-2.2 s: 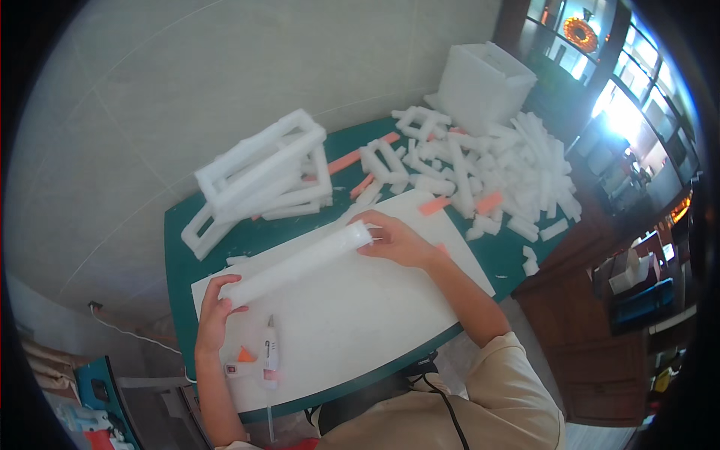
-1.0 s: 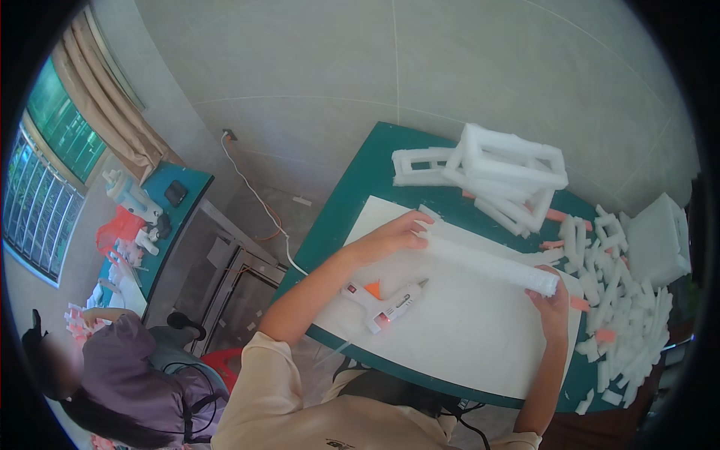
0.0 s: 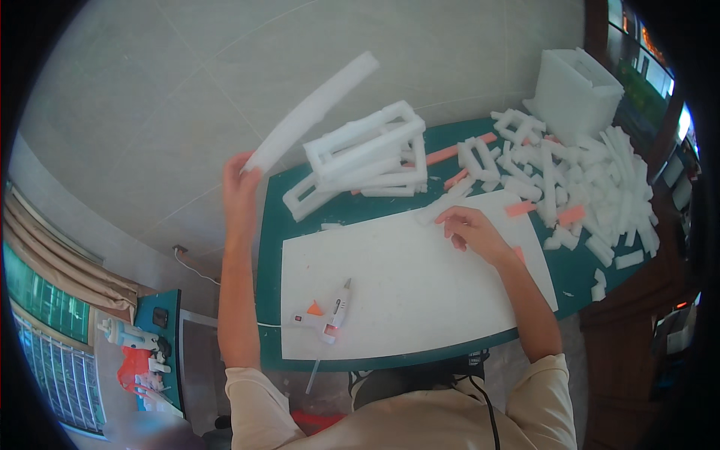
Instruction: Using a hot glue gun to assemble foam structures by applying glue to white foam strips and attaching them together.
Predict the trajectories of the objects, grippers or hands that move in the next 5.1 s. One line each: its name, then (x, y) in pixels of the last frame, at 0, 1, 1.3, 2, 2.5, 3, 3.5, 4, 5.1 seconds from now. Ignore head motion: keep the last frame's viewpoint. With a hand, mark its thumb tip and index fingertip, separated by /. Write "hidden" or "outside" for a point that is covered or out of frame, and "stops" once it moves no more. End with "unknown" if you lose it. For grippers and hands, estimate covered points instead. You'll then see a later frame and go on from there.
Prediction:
long rectangular white foam frame: (309, 110) (351, 125) stops
left hand: (249, 169)/(247, 152) (301, 192)/(270, 149) (273, 236)/(247, 207) (250, 322)/(227, 304) (281, 284)/(265, 259) (285, 246)/(276, 221) (285, 248)/(277, 224) (280, 252)/(274, 234) (278, 254)/(276, 237)
right hand: (448, 226)/(440, 228) (442, 230)/(434, 220) (442, 232)/(437, 219) (450, 219)/(444, 211) (459, 227)/(454, 219) (441, 230)/(437, 221) (442, 233)/(439, 224) stops

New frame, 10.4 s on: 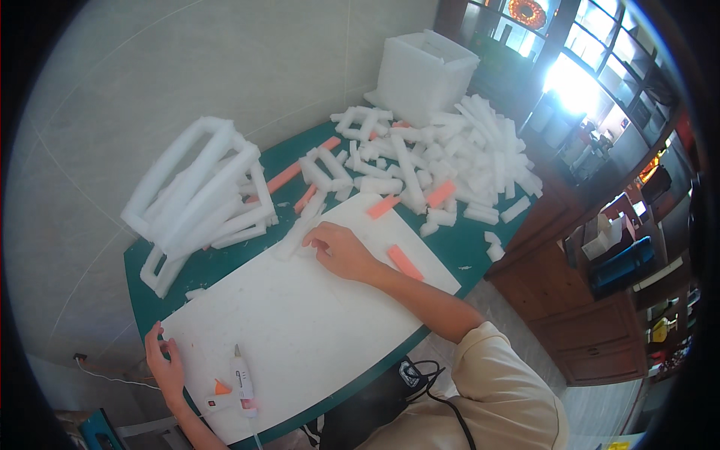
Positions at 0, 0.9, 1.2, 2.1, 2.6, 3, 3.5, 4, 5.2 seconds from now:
right hand: (321, 251)/(310, 246) (322, 251)/(312, 243) (323, 251)/(314, 246) (327, 248)/(318, 244) (321, 244)/(314, 241) (318, 242)/(312, 243) (313, 246)/(316, 246) (315, 247)/(319, 245) (321, 233)/(309, 227)

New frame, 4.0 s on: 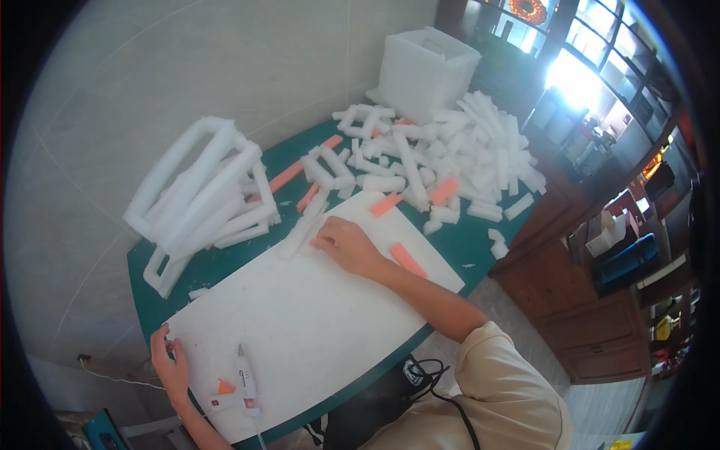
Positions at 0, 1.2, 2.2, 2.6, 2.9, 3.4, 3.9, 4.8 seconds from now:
thin white foam strip: (304, 224) (316, 226) (341, 213) (341, 214) (337, 249) hidden hidden hidden
short pink foam strip: (307, 197) (316, 194) (340, 180) (340, 180) hidden hidden hidden hidden
bunch of white foam strips: hidden hidden hidden hidden hidden hidden (460, 119) (442, 110)
right hand: (317, 246)/(321, 243) (324, 232)/(311, 226) (356, 170)/(351, 163) (354, 216)/(332, 212) (344, 248)/(314, 242) (399, 170)/(385, 151) (458, 137)/(444, 110) (439, 126)/(429, 98)

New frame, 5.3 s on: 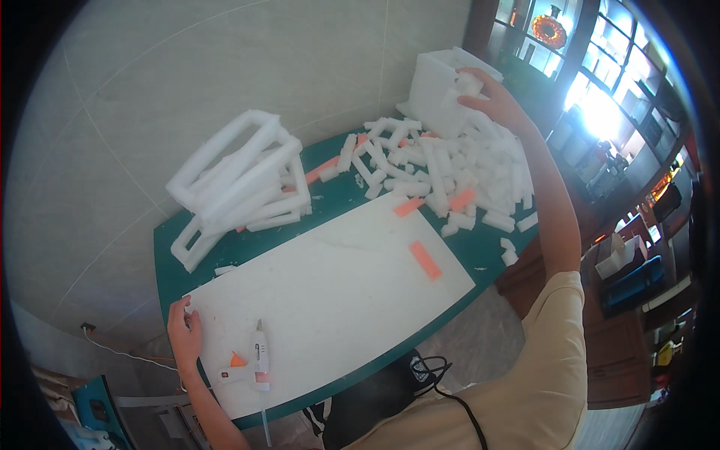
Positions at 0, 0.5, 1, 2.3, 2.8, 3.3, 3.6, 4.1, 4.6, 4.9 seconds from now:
bunch of white foam strips: (468, 88) (473, 81) (460, 109) (471, 163) (471, 163) (471, 163) (471, 163) (471, 163) hidden hidden
pair of long white foam strips: hidden hidden hidden (500, 131) (495, 131) (497, 129) (499, 122) (512, 97) (474, 101) (484, 95)
right hand: (462, 100)/(460, 76) (471, 78)/(470, 63) (477, 119)/(460, 87) (505, 161)/(516, 146) (501, 154)/(510, 141) (498, 149)/(507, 135) (494, 137)/(501, 128) (498, 97)/(494, 94) (459, 113)/(467, 108) (472, 100)/(473, 99)

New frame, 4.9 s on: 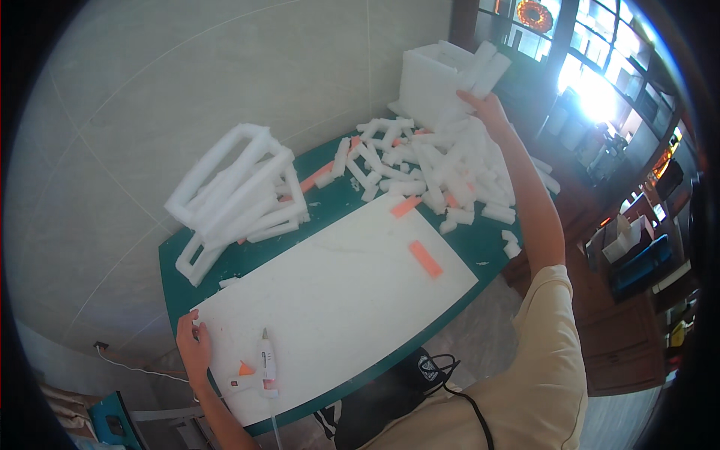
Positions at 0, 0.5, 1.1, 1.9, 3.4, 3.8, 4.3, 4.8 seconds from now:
pair of long white foam strips: (472, 87) (518, 93) (535, 102) (520, 147) (475, 101) (470, 105) (451, 98) (373, 283)
right hand: (461, 92)/(462, 91) (506, 99)/(508, 81) (524, 114)/(536, 113) (520, 165)/(525, 157) (482, 95)/(478, 97) (470, 107)/(478, 98) (465, 126)/(457, 96) (404, 281)/(378, 286)

